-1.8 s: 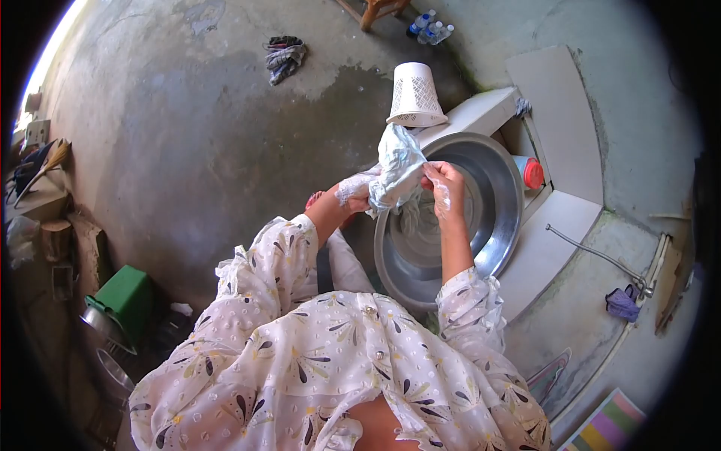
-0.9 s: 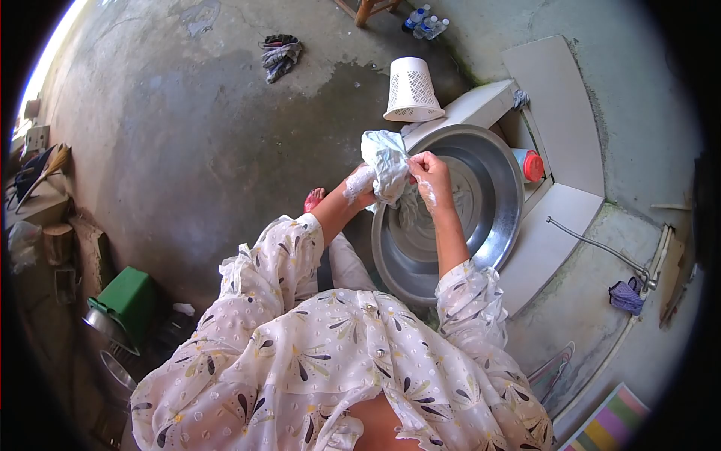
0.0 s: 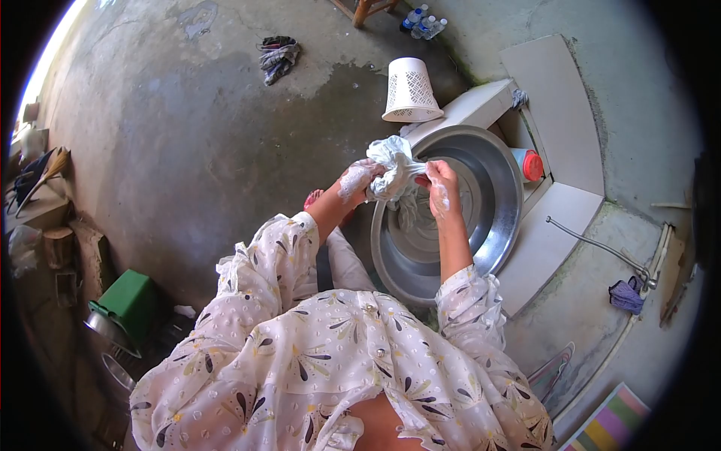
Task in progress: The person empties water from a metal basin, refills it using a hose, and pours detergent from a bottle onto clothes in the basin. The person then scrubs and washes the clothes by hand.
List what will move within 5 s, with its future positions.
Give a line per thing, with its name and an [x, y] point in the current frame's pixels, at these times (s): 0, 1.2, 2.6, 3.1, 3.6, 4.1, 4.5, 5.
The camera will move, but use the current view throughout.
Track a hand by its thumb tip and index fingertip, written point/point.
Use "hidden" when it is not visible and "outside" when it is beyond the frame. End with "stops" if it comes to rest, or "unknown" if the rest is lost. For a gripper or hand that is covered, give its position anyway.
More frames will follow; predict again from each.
pale blue soapy garment: [392, 168] [378, 163] [409, 179] [423, 182] [420, 181] [431, 178] stops
left hand: [381, 165]/[388, 162] [377, 153]/[382, 147] [383, 160]/[389, 156] [386, 164]/[388, 163] [398, 149]/[401, 152] [408, 159]/[403, 158] [407, 162]/[412, 161] [413, 184]/[411, 182]
right hand: [428, 162]/[424, 165] [399, 155]/[399, 159] [434, 174]/[437, 179] [464, 173]/[451, 168] [443, 183]/[441, 179] [465, 167]/[457, 161] [464, 166]/[457, 162] [460, 163]/[454, 159]

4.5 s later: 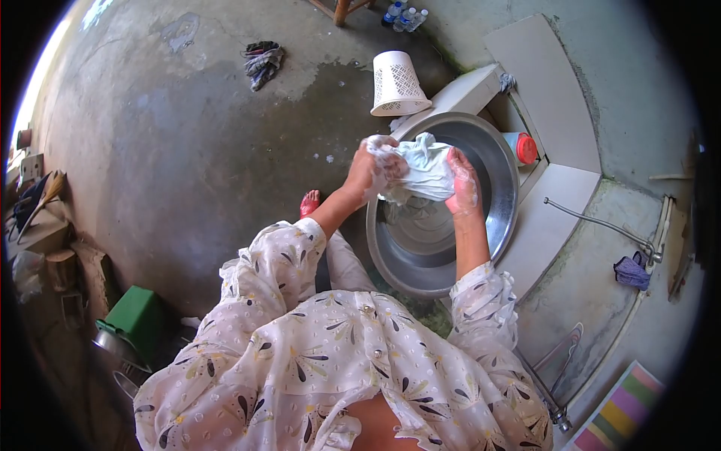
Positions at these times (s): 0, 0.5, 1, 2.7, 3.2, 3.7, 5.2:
pale blue soapy garment: [422, 168] [421, 165] [408, 157] [379, 183] [405, 161] [387, 172] [376, 166]
left hand: [393, 151]/[398, 150] [402, 173]/[399, 172] [382, 135]/[383, 136] [375, 128]/[383, 131] [385, 148]/[388, 144] [385, 137]/[391, 134] [386, 140]/[393, 142]
right hand: [451, 151]/[444, 147] [447, 148]/[440, 144] [444, 143]/[442, 141] [370, 121]/[379, 131] [363, 137]/[372, 142] [384, 121]/[389, 129] [372, 125]/[380, 136]

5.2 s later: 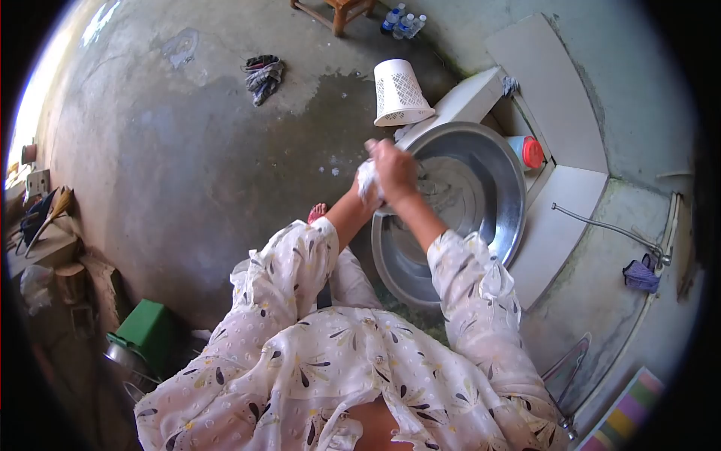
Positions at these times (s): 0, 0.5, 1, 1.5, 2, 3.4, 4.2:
pale blue soapy garment: [377, 186] [389, 191] [377, 173] [404, 185] [384, 186] [381, 186] [376, 187]
left hand: [387, 158]/[394, 160] [381, 146]/[402, 151] [362, 144]/[369, 150] [381, 155]/[382, 157] [384, 151]/[395, 156] [386, 156]/[390, 160] [389, 160]/[396, 162]
right hand: [371, 146]/[380, 157] [392, 128]/[398, 141] [382, 151]/[386, 149] [363, 156]/[373, 164] [386, 145]/[393, 151] [381, 154]/[386, 161] [379, 153]/[384, 161]

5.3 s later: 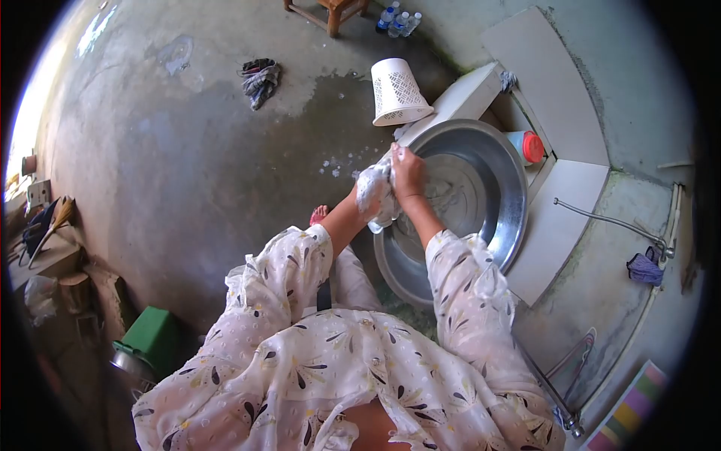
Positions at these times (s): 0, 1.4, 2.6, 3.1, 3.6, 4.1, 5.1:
pale blue soapy garment: [383, 194] [405, 188] [406, 195] [381, 198] [389, 187] [411, 197] [409, 174]
left hand: [386, 165]/[395, 163] [378, 162]/[385, 165] [382, 177]/[379, 174] [389, 172]/[396, 176] [368, 153]/[381, 159] [379, 169]/[380, 170] [377, 163]/[378, 159]
right hand: [391, 147]/[393, 156] [360, 178]/[366, 180] [358, 174]/[363, 177] [385, 154]/[388, 162] [406, 160]/[407, 160] [368, 181]/[369, 183] [439, 159]/[432, 156]

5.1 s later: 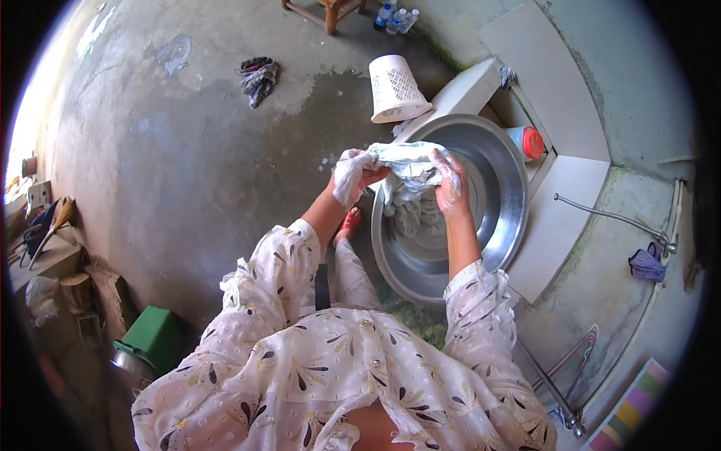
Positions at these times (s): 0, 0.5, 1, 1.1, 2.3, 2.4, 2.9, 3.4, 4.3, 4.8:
pale blue soapy garment: [406, 167] [410, 161] [434, 151] [437, 154] [370, 159] [380, 169] [370, 163] [403, 176] [381, 174] [370, 166]
left hand: [372, 157]/[374, 152] [373, 134]/[368, 134] [389, 134]/[385, 134] [399, 144]/[398, 132] [388, 152]/[390, 154] [382, 150]/[386, 150] [377, 155]/[382, 150] [388, 160]/[393, 157] [387, 160]/[393, 157] [377, 161]/[384, 159]
right hand: [435, 151]/[428, 148] [450, 144]/[449, 151] [503, 138]/[494, 139] [497, 134]/[489, 136] [372, 155]/[379, 152] [383, 141]/[389, 139] [367, 156]/[372, 150] [370, 158]/[374, 149] [387, 144]/[391, 144] [373, 153]/[376, 150]

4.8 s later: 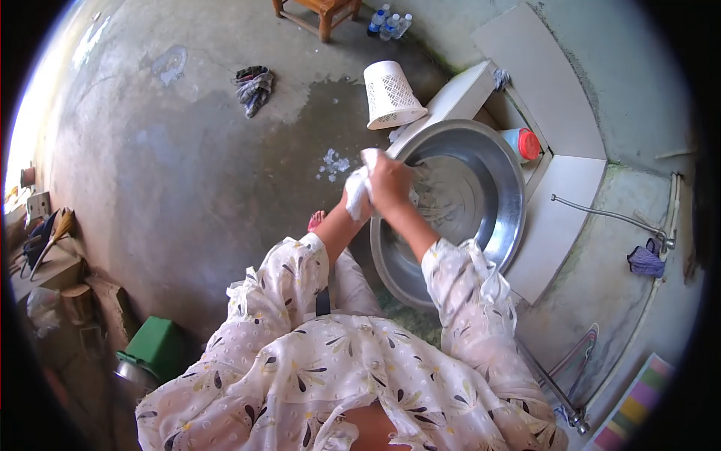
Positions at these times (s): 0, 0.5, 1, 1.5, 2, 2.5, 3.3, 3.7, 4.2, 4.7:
pale blue soapy garment: [367, 176] [395, 191] [367, 178] [376, 181] [364, 172] [393, 189] [390, 187] [364, 191] [376, 195] [381, 187]
left hand: [375, 171]/[381, 169] [373, 174]/[381, 171] [368, 175]/[377, 172] [377, 170]/[385, 166] [350, 156]/[365, 159] [369, 168]/[377, 169] [367, 180]/[374, 181] [377, 187]/[381, 187] [372, 179]/[381, 175] [372, 172]/[384, 170]
right hand: [370, 164]/[373, 160] [354, 177]/[356, 172] [369, 162]/[372, 160] [382, 152]/[388, 151] [369, 175]/[374, 165] [357, 178]/[366, 181] [360, 182]/[368, 187] [364, 180]/[370, 183] [376, 164]/[382, 170] [393, 152]/[400, 163]

